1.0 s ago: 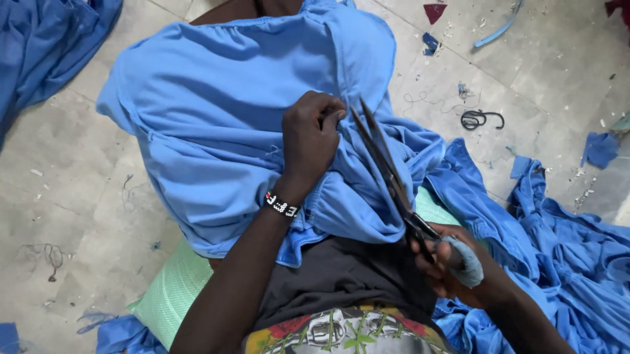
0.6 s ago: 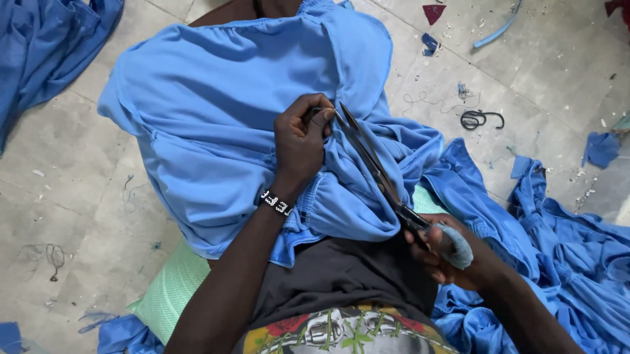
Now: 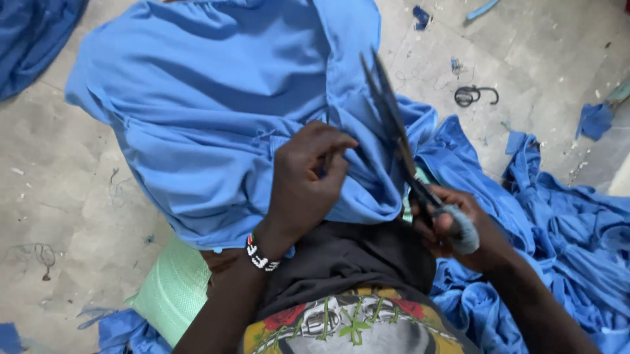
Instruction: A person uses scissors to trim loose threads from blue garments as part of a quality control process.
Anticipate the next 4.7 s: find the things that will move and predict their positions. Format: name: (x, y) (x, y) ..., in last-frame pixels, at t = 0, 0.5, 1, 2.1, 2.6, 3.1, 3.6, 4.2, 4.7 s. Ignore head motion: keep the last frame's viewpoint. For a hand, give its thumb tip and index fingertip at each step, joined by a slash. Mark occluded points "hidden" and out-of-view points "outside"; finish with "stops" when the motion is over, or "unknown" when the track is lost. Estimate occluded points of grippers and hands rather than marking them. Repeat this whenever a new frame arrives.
large scissors with cloth-wrapped handle: (411, 172) (415, 155) (415, 161) (412, 144) (399, 116) (381, 107) (263, 242) (258, 262) (235, 267)
light blue jacket with elastic cuffs: (246, 113) (255, 119) (264, 111) (271, 111) (284, 118) (246, 141) (186, 168) (178, 176) (162, 181)
left hand: (341, 151)/(358, 147) (375, 149)/(372, 145) (384, 148)/(396, 138) unknown
right hand: (440, 220)/(415, 216) (441, 189)/(417, 203) (435, 189)/(411, 203) (409, 189)/(411, 190) (387, 188)/(399, 178) (377, 182)/(394, 166) (308, 301)/(312, 279) (296, 306)/(305, 290) (269, 307)/(285, 292)

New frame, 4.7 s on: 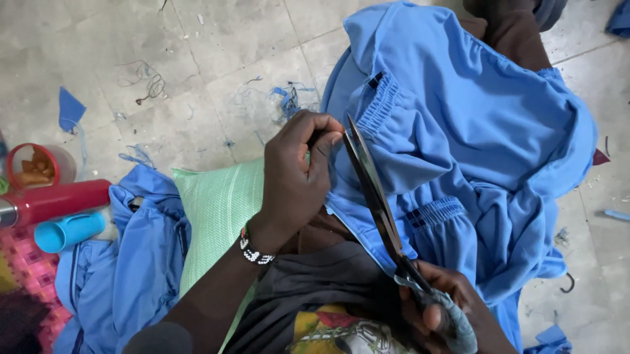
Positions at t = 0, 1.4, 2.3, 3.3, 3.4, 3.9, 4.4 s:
large scissors with cloth-wrapped handle: (393, 246) (624, 273) outside (501, 312) (480, 307) (479, 302) (454, 299)
light blue jacket with elastic cuffs: (453, 152) (468, 164) (468, 148) (479, 156) (482, 156) (481, 162) (476, 172)
left hand: (337, 135)/(340, 133) (447, 237)/(473, 228) (508, 234)/(531, 205) (528, 166)/(534, 166) (536, 170)/(543, 170) (532, 182)/(538, 182) (387, 94)/(388, 91)
right hand: (430, 309)/(402, 298) (553, 339)/(557, 315) (548, 241)/(577, 245) outside outside outside/(448, 349) outside/(457, 343)

